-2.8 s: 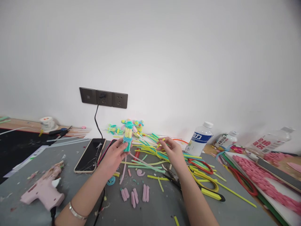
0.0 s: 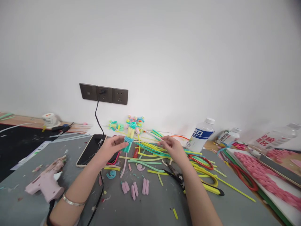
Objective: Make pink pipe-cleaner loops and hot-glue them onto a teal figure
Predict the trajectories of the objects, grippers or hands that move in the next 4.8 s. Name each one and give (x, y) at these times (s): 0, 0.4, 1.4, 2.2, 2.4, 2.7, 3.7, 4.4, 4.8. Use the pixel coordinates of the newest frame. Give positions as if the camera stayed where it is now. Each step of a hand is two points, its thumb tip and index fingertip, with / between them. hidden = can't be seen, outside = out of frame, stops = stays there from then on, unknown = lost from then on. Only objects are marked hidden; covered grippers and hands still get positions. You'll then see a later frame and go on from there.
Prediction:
teal and yellow pipe-cleaner figure: (130, 136) (120, 127) (124, 126) (128, 137) (131, 146) (134, 162) (143, 173) stops
long pink pipe cleaner: (126, 158) (126, 158) (129, 147) (143, 152) (145, 154) (151, 144) (137, 152) (131, 154) (128, 153)
black and yellow pliers: (178, 178) (178, 178) (178, 178) (178, 178) (178, 178) (178, 178) (178, 178) (188, 189) (232, 207)
left hand: (130, 144)/(128, 139) (123, 135)/(121, 132) (123, 134)/(119, 132) (131, 144)/(130, 143) (136, 153)/(133, 150) (135, 166)/(134, 164) (139, 151)/(139, 152) (143, 159)/(143, 161) (143, 160)/(145, 162)
right hand: (160, 140)/(160, 139) (138, 155)/(134, 154) (124, 167)/(124, 170) (165, 134)/(166, 137) (165, 134)/(166, 138) (171, 133)/(173, 139) (154, 142)/(155, 145) (197, 205)/(201, 207) (232, 225)/outside

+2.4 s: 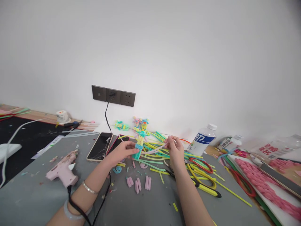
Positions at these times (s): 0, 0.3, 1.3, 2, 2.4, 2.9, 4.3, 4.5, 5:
teal and yellow pipe-cleaner figure: (140, 144) (142, 158) (139, 167) stops
long pink pipe cleaner: (150, 153) (156, 145) (144, 149) (137, 151) (135, 150) (133, 149) (134, 151) (135, 152) (133, 150)
short pink pipe-cleaner piece: hidden hidden hidden hidden hidden hidden hidden (166, 164) (171, 168)
black and yellow pliers: (170, 173) (170, 173) (170, 173) (188, 188) (227, 206) (227, 209) (175, 204) (176, 210) (188, 209)
left hand: (141, 151)/(138, 149) (140, 163)/(139, 162) (145, 150)/(144, 151) (147, 157)/(148, 159) (148, 158)/(149, 160) (146, 159)/(149, 161) (150, 170)/(154, 173) (153, 173)/(154, 178) (151, 164)/(155, 165)
right hand: (168, 136)/(169, 140) (175, 136)/(176, 141) (159, 143)/(160, 145) (195, 203)/(199, 205) (225, 220)/outside (222, 222)/(217, 211) outside/(178, 220) outside outside/(184, 215)

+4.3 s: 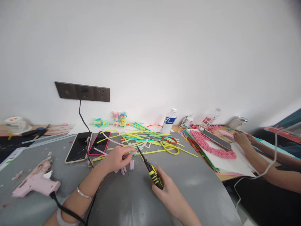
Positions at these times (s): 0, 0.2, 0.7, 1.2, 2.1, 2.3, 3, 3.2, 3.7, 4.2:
long pink pipe cleaner: (115, 143) (116, 143) (114, 141) (98, 140) stops
short pink pipe-cleaner piece: hidden (145, 147) (149, 149) (149, 149) (148, 148) (131, 143) (128, 141) (129, 141) (132, 141) (129, 143)
black and yellow pliers: (151, 171) (152, 174) (160, 170) (167, 157) (163, 153) stops
left hand: (131, 154)/(136, 156) (134, 155)/(136, 159) (131, 149)/(136, 149) (118, 136)/(119, 129) (126, 142)/(128, 142) (127, 142)/(128, 143) (127, 141)/(126, 144) (128, 142)/(127, 144) (129, 146)/(127, 147) (132, 150)/(130, 152)
right hand: (156, 186)/(155, 182) (157, 191)/(157, 187) (161, 184)/(160, 177) (166, 162)/(171, 154) (150, 150)/(150, 153) (135, 143)/(135, 145) (131, 139)/(132, 141) (131, 139)/(131, 142) (132, 140)/(130, 137) (130, 143)/(129, 141)

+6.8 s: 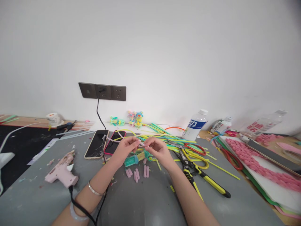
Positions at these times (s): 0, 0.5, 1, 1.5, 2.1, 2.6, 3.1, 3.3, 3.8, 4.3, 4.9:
short pink pipe-cleaner piece: (142, 144) (142, 146) (145, 151) (144, 145) (144, 149) (144, 144) (143, 145) (144, 147) (144, 145) (143, 145) (144, 148)
left hand: (142, 141)/(139, 145) (142, 142)/(139, 146) (147, 153)/(139, 156) (143, 143)/(142, 147) (147, 154)/(142, 159) (145, 145)/(142, 150) (144, 144)/(141, 149) (145, 147)/(142, 152) (144, 147)/(143, 150) (144, 144)/(142, 149) (146, 149)/(142, 153)

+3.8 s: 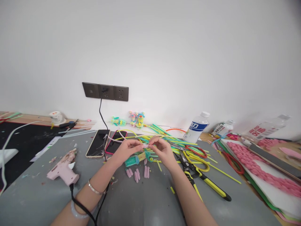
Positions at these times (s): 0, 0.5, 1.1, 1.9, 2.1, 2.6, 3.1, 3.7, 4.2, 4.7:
short pink pipe-cleaner piece: (146, 146) (144, 145) (145, 148) (145, 145) (145, 148) (145, 146) (145, 149) (143, 160) (142, 161) (132, 135)
left hand: (145, 147)/(144, 150) (145, 144)/(143, 149) (147, 149)/(144, 153) (147, 148)/(143, 152) (148, 152)/(143, 156) (147, 150)/(145, 151) (148, 151)/(142, 154) (148, 163)/(140, 163) (145, 167)/(138, 166) (137, 136)/(129, 141)
right hand: (149, 145)/(150, 146) (146, 148)/(147, 150) (148, 147)/(147, 150) (146, 146)/(146, 149) (146, 150)/(146, 152) (147, 146)/(148, 148) (146, 150)/(147, 153) (145, 162)/(144, 159) (143, 163)/(140, 162) (158, 138)/(157, 139)

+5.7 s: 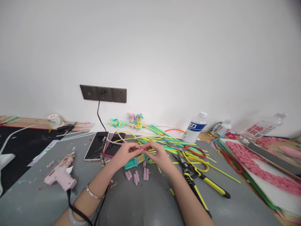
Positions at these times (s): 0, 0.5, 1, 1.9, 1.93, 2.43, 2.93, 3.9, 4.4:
teal and yellow pipe-cleaner figure: (136, 161) (140, 158) (140, 154) (140, 151) (140, 151) (139, 148) (136, 147) (139, 148) (140, 149)
short pink pipe-cleaner piece: (142, 148) (152, 146) (148, 148) (145, 146) (145, 146) hidden hidden hidden hidden
pink hot glue gun: (61, 173) (61, 173) (61, 173) (61, 173) (61, 173) (61, 173) (61, 173) (98, 144) (175, 160)
left hand: (143, 150)/(143, 154) (143, 164)/(142, 157) (139, 157)/(136, 153) (137, 154)/(136, 151) (137, 154)/(137, 151) (138, 153)/(137, 147) (138, 151)/(134, 149) unknown
right hand: (142, 150)/(141, 151) (150, 144)/(152, 148) (148, 147)/(152, 151) (146, 145)/(149, 148) (146, 145)/(149, 148) (155, 142)/(158, 148) (78, 175)/(80, 165) (83, 159)/(83, 155) (173, 165)/(163, 162)

